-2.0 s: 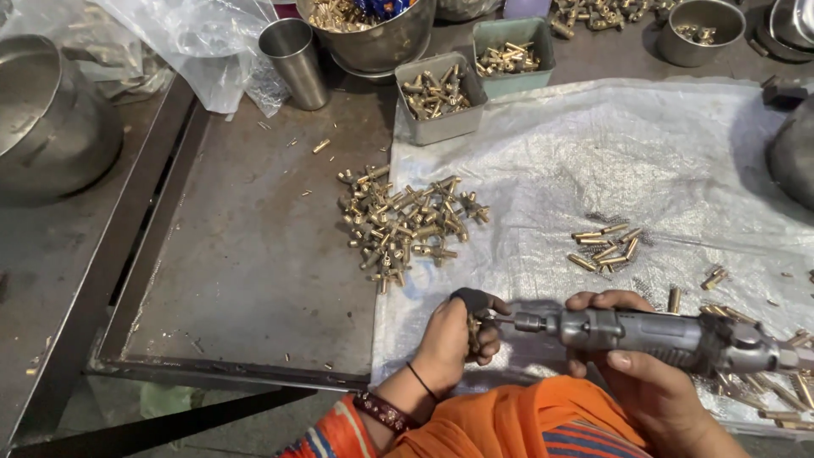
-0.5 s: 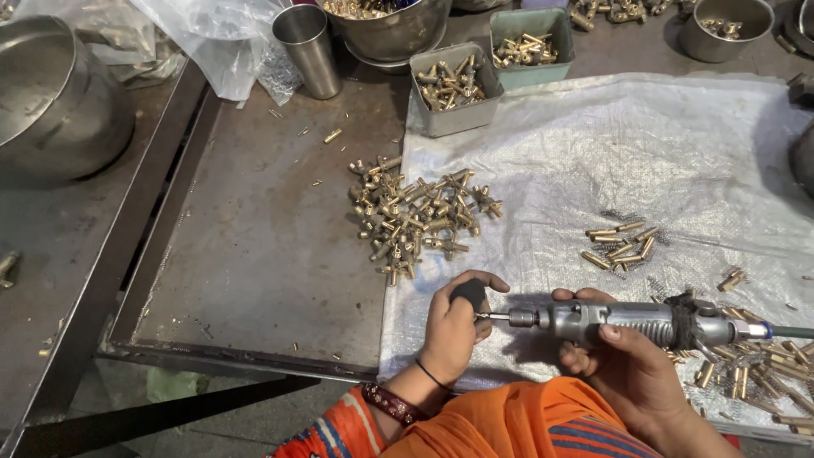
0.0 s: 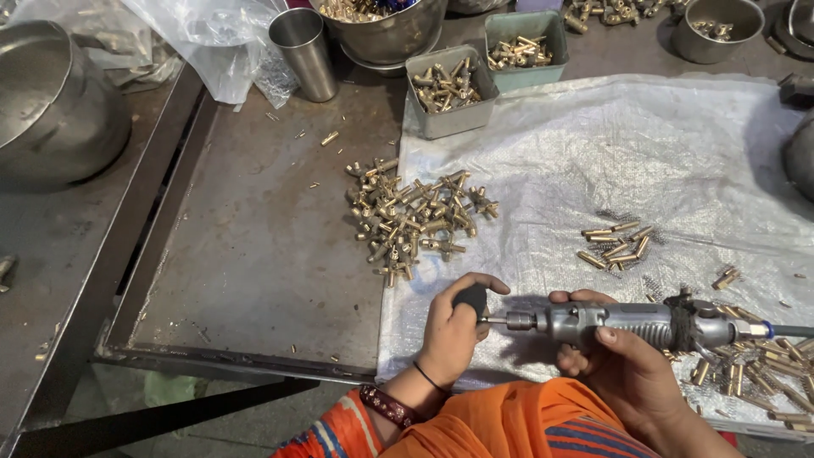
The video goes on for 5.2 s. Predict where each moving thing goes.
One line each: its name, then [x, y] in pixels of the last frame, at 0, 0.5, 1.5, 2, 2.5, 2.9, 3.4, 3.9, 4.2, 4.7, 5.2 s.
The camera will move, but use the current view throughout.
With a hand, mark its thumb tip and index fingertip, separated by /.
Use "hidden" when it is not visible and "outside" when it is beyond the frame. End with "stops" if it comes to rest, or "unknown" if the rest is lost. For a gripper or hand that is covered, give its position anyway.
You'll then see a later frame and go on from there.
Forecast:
grey pneumatic screwdriver: [630, 324] [630, 313] [625, 316] [624, 316] [625, 317] [649, 319] [635, 338] [629, 346] [630, 354] [621, 374] [620, 326]
brass valve fitting: [480, 323] [231, 252] hidden hidden hidden hidden hidden hidden hidden hidden hidden
brass valve fitting: hidden hidden hidden hidden [350, 270] [465, 286] [478, 287] [472, 284] [473, 284] [477, 289] [376, 277]
left hand: [471, 306]/[505, 294] [206, 247]/[222, 234] [343, 266]/[348, 233] [361, 299]/[353, 252] [342, 265]/[354, 247] [468, 260]/[482, 266] [478, 255]/[497, 274] [469, 256]/[494, 275] [470, 259]/[496, 275] [474, 262]/[498, 271] [469, 262]/[478, 267]
right hand: [601, 333]/[572, 301] [602, 310]/[586, 291] [593, 314]/[570, 296] [591, 314]/[564, 295] [592, 315]/[577, 293] [604, 323]/[606, 285] [574, 355]/[577, 298] [577, 368]/[576, 307] [566, 367]/[574, 312] [549, 381]/[553, 331] [568, 338]/[571, 294]

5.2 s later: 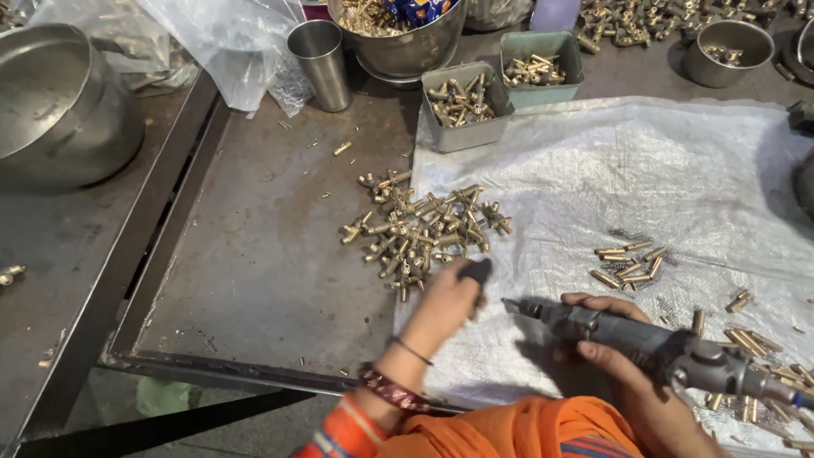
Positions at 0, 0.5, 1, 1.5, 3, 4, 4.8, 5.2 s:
grey pneumatic screwdriver: [636, 341] [633, 337] [633, 339] [664, 365] [674, 356] [672, 362] [640, 339] [645, 340]
brass valve fitting: [393, 286] [271, 268] [271, 268] [271, 268] [271, 268] [271, 268] [237, 242] hidden
brass valve fitting: [356, 228] [363, 240] [370, 254] [485, 320] [482, 319] [488, 325] [219, 254] hidden
left hand: [482, 273]/[490, 278] [350, 227]/[347, 205] [363, 232]/[373, 221] [487, 292]/[508, 311] [482, 287]/[517, 291] [493, 295]/[520, 300] [237, 253]/[222, 245] [185, 186]/[175, 158]
right hand: [583, 351]/[586, 308] [582, 349]/[579, 308] [580, 351]/[580, 310] [616, 383]/[606, 325] [637, 376]/[619, 317] [627, 380]/[607, 320] [598, 350]/[592, 314] [604, 350]/[596, 313]

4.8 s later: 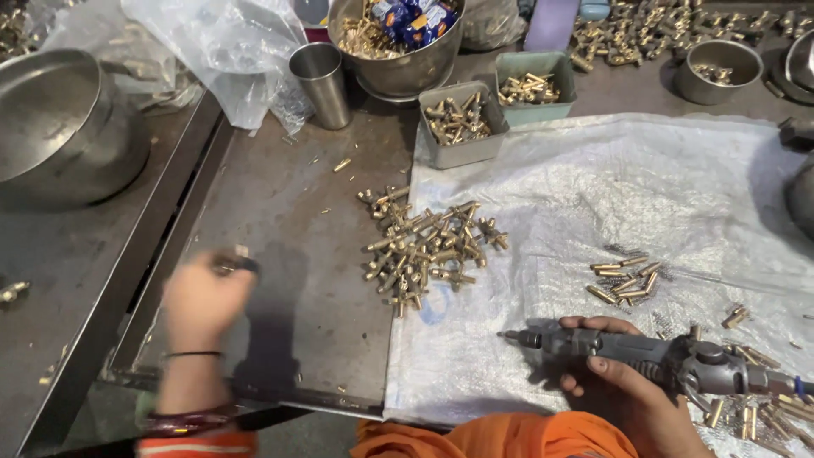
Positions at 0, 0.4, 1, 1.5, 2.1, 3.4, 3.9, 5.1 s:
grey pneumatic screwdriver: [636, 355] [641, 356] [630, 357] [625, 357] [711, 374] outside [791, 336] [643, 314]
brass valve fitting: hidden hidden hidden [342, 231] [473, 307] [613, 308] [577, 309] [228, 221]
left hand: [241, 266]/[226, 257] [192, 200]/[183, 174] [357, 230]/[368, 196] [331, 245]/[337, 224] [477, 272]/[510, 279] [580, 302]/[620, 269] [549, 308]/[589, 275] [361, 222]/[378, 195]
right hand: [595, 365]/[589, 330] [601, 366]/[593, 329] [581, 367]/[580, 331] [574, 367]/[576, 330] [671, 391]/[672, 321] [798, 347]/[732, 299] [757, 350]/[706, 298] [609, 324]/[590, 299]

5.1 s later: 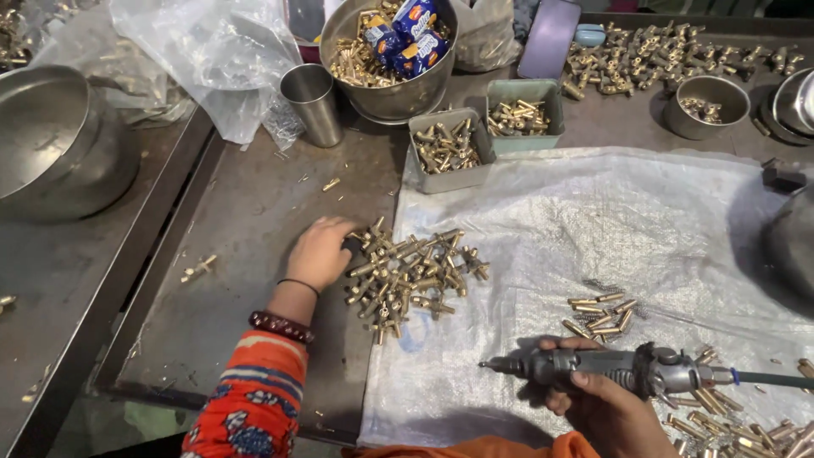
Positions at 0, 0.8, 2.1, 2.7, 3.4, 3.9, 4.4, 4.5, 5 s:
grey pneumatic screwdriver: [610, 369] [671, 405] outside [602, 387] [599, 379] [600, 376] [659, 390] [657, 395] [646, 404]
brass valve fitting: hidden [476, 342] [478, 367] hidden hidden hidden hidden hidden hidden
left hand: [341, 254]/[360, 227] [475, 313]/[500, 340] [483, 339]/[507, 353] [219, 278]/[189, 258] [126, 214]/[100, 198] [374, 244]/[377, 224] [467, 318]/[487, 331] [476, 319]/[500, 337] [471, 315]/[501, 339]
right hand: [577, 377]/[562, 347] [623, 426]/[609, 357] outside/[587, 412] [562, 410]/[555, 365] [571, 400]/[554, 357] [569, 399]/[553, 356] [614, 408]/[603, 350] [608, 412]/[600, 353] [597, 425]/[591, 364]

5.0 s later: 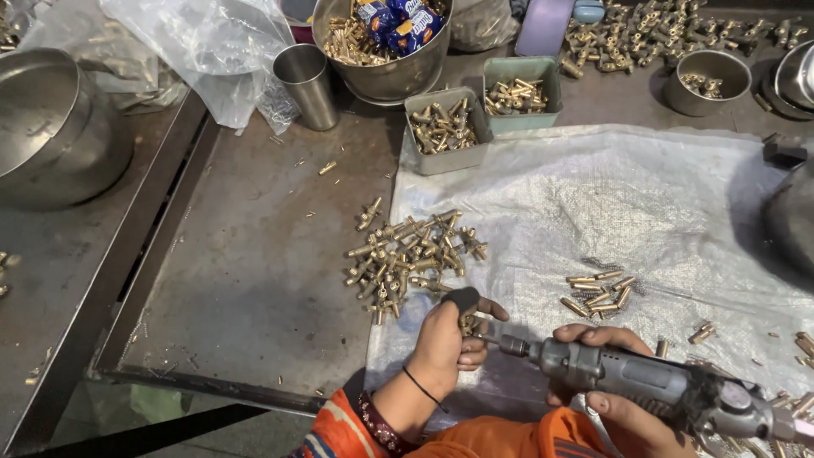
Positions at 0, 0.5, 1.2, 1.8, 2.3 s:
grey pneumatic screwdriver: [642, 379] [628, 419] [637, 401] [620, 340] [624, 340]
brass valve fitting: [472, 326] [474, 333] [473, 336] [32, 253] hidden
left hand: [468, 294]/[498, 318] [483, 312]/[508, 324] [482, 310]/[506, 323] [101, 233]/[126, 205] [367, 212]/[373, 199]
right hand: [594, 400]/[588, 342] [562, 426]/[569, 377] [578, 421]/[578, 367] [586, 345]/[581, 312] [592, 349]/[586, 316]

